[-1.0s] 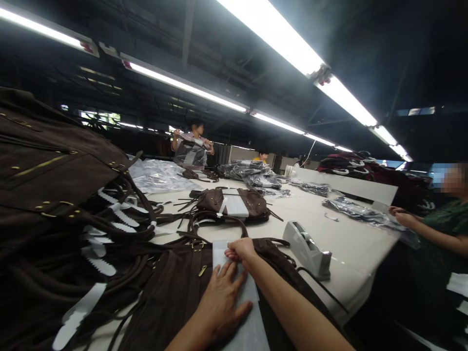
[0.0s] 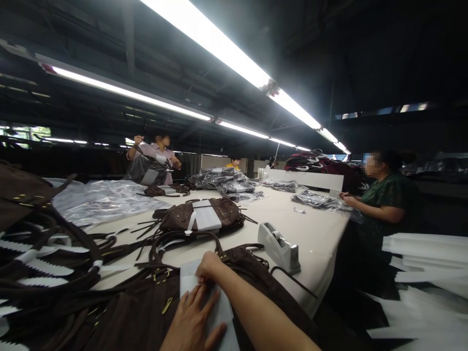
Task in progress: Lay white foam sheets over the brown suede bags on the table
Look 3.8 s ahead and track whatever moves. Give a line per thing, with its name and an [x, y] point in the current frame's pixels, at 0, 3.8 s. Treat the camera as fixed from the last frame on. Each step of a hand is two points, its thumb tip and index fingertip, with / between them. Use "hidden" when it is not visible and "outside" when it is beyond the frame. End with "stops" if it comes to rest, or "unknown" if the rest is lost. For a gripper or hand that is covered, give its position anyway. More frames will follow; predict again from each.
right hand: [197, 281]/[194, 271] [275, 263]/[272, 269]

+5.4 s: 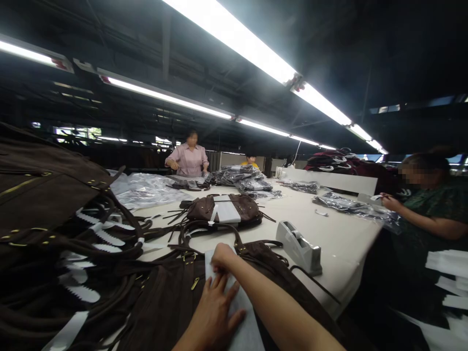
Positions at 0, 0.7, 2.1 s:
right hand: [213, 268]/[214, 262] [213, 268]/[210, 263] [273, 285]/[269, 266]

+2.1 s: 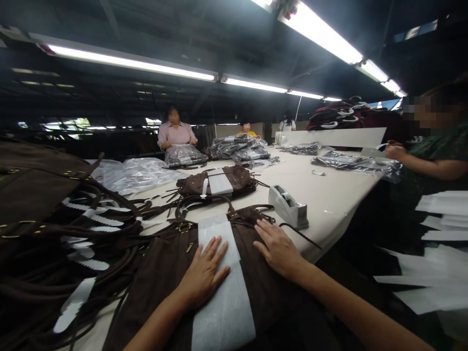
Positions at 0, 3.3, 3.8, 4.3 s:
right hand: [255, 242]/[253, 227] [292, 258]/[290, 243] [294, 262]/[290, 270] [293, 269]/[288, 279]

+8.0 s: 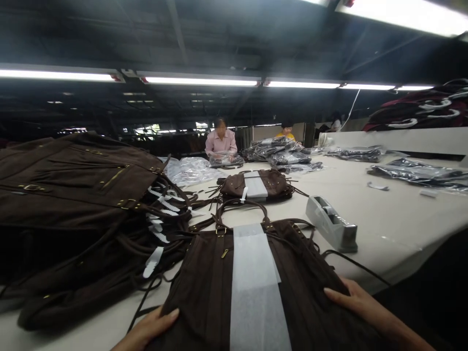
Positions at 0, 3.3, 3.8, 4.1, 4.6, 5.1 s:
brown suede bag with white foam wrap: [254, 285] [245, 276] [249, 267] [249, 267] [246, 272] [252, 265]
left hand: [180, 307]/[191, 303] [218, 240]/[219, 237] [210, 270]/[210, 257] unknown
right hand: [326, 287]/[314, 282] [275, 223]/[268, 216] [336, 332]/[322, 308] [337, 291]/[326, 281] [275, 231]/[274, 229] [282, 228]/[280, 231]

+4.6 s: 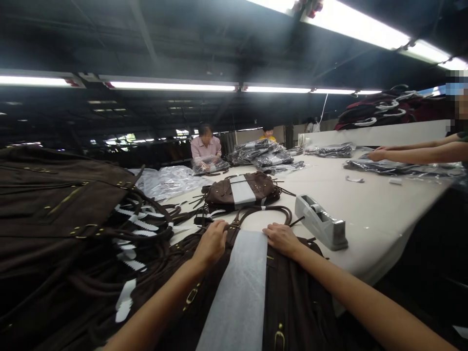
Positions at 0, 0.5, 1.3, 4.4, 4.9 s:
brown suede bag with white foam wrap: [240, 291] [246, 279] [247, 267] hidden [246, 188]
left hand: [226, 231]/[229, 225] [234, 230]/[230, 229] [233, 219]/[227, 227] unknown

